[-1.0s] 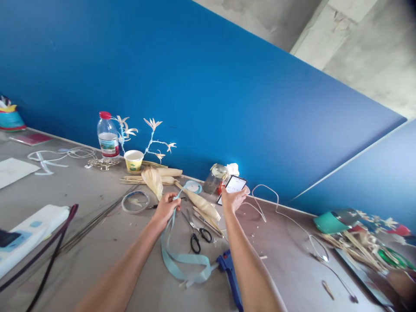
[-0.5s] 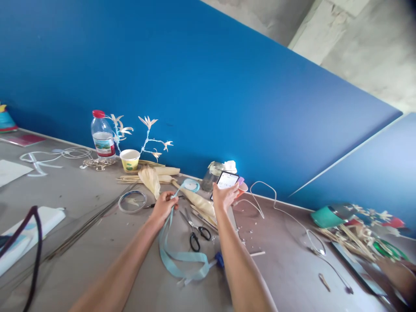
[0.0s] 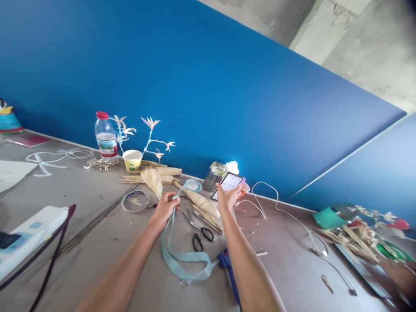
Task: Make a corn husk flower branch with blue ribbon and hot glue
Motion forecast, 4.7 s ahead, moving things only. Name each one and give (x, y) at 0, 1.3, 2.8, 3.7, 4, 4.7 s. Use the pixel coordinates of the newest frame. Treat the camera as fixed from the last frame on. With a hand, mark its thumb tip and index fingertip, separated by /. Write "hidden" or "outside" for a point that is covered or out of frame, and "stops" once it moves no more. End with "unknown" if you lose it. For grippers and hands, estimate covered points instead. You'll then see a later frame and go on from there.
length of light blue ribbon: (177, 256) (176, 260) (177, 258) (166, 268) stops
black-handled scissors: (198, 232) (198, 232) hidden (191, 252) (182, 249) (175, 244)
left hand: (181, 198)/(176, 195) (182, 202)/(181, 199) (164, 225)/(165, 221) (160, 222)/(163, 214) (160, 219)/(163, 211) (165, 222)/(160, 229)
right hand: (218, 184)/(242, 183) (207, 194)/(209, 188) (212, 229)/(204, 225) (195, 260)/(184, 254) (185, 257)/(177, 254) (173, 252)/(169, 248)

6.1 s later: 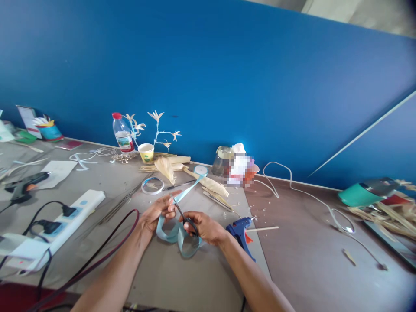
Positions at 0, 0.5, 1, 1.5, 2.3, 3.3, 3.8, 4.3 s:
length of light blue ribbon: (178, 235) (178, 237) (178, 239) (180, 240) (181, 242) (179, 245) stops
left hand: (176, 201)/(181, 193) (177, 203)/(182, 195) (177, 204)/(184, 192) (176, 206)/(181, 204) (181, 206)/(178, 210) (182, 205)/(179, 211) (180, 208)/(176, 214) (181, 209)/(177, 217)
right hand: (183, 225)/(179, 223) (184, 225)/(180, 229) (187, 224)/(181, 230) (192, 225)/(183, 230) (191, 225)/(187, 231) (187, 224)/(180, 226) (186, 227)/(182, 230) (191, 227)/(186, 232)

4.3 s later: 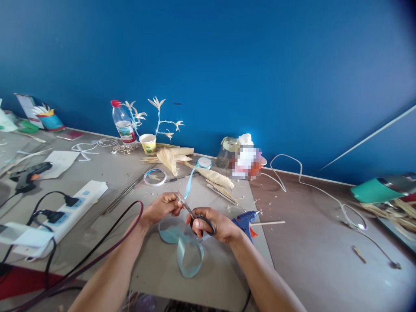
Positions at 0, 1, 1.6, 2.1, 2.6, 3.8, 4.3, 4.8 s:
length of light blue ribbon: (180, 240) (181, 240) (180, 241) (180, 241) (175, 243) (174, 245) (162, 240) (161, 242)
black-handled scissors: (195, 217) (194, 217) (195, 217) (193, 217) (194, 218) (216, 198) (210, 188) (201, 196)
left hand: (183, 202)/(179, 210) (181, 202)/(176, 210) (184, 202)/(181, 210) (178, 196)/(177, 202) (178, 199)/(176, 207) (173, 183)/(178, 174) (154, 177)/(162, 170) (165, 188)/(170, 190)
right hand: (194, 221)/(188, 225) (190, 222)/(187, 228) (199, 224)/(186, 227) (197, 222)/(184, 227) (191, 227)/(193, 231) (207, 201)/(215, 187) (205, 191)/(212, 179) (203, 208)/(203, 186)

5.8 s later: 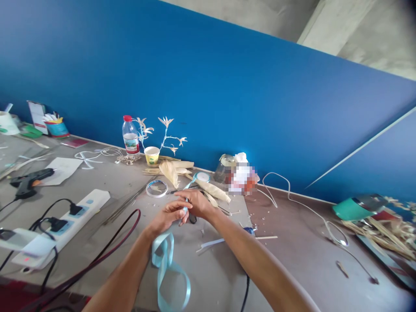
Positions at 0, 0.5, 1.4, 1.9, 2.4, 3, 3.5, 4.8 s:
length of light blue ribbon: (164, 257) (163, 253) (162, 256) (206, 185) (203, 190) stops
left hand: (184, 211)/(191, 206) (181, 201)/(188, 199) (150, 167)/(156, 168) (127, 167)/(134, 167) (173, 178)/(175, 178) (175, 206)/(176, 210) (167, 200)/(166, 208) (203, 244)/(200, 249)
right hand: (181, 203)/(173, 196) (204, 167)/(205, 163) (173, 303)/(164, 281) (266, 187)/(262, 187) (244, 199)/(241, 187) (203, 226)/(200, 211) (195, 235)/(192, 226) (231, 230)/(225, 227)

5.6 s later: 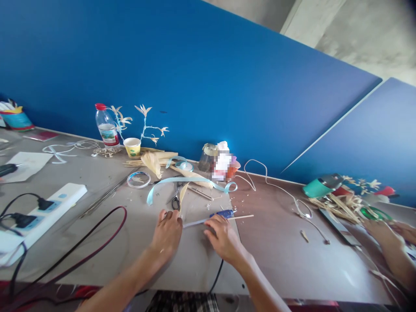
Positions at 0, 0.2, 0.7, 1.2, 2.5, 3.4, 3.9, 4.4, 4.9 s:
left hand: (176, 223)/(180, 227) (171, 227)/(174, 233) (166, 225)/(169, 232) (171, 225)/(172, 233) (168, 209)/(170, 214) (180, 216)/(179, 220) (171, 183)/(171, 186) (160, 181)/(162, 184) (159, 181)/(161, 184)
right hand: (208, 229)/(203, 227) (203, 237)/(198, 234) (191, 234)/(189, 237) (195, 227)/(192, 227) (195, 225)/(194, 225) (199, 186)/(201, 189) (185, 200)/(183, 201) (166, 214)/(167, 206) (189, 197)/(189, 190)

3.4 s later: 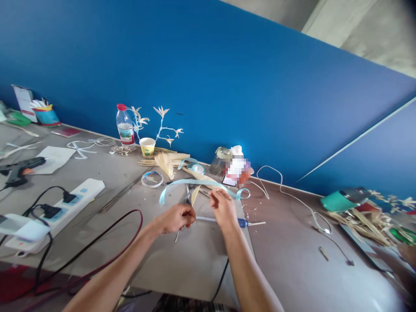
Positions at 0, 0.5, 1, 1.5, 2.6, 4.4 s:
length of light blue ribbon: (198, 182) (204, 181) (203, 182) (203, 181) (203, 170) (201, 174)
small corn husk strip: (195, 195) (195, 195) (195, 195) (197, 198) (213, 189) (204, 191)
left hand: (194, 220)/(192, 223) (186, 185)/(185, 188) (174, 182)/(174, 185) (172, 182)/(174, 185) (177, 187)/(178, 190) (184, 196)/(182, 200)
right hand: (214, 190)/(215, 193) (198, 204)/(196, 205) (178, 216)/(179, 208) (201, 200)/(201, 193) (212, 189)/(217, 187) (211, 189)/(210, 192)

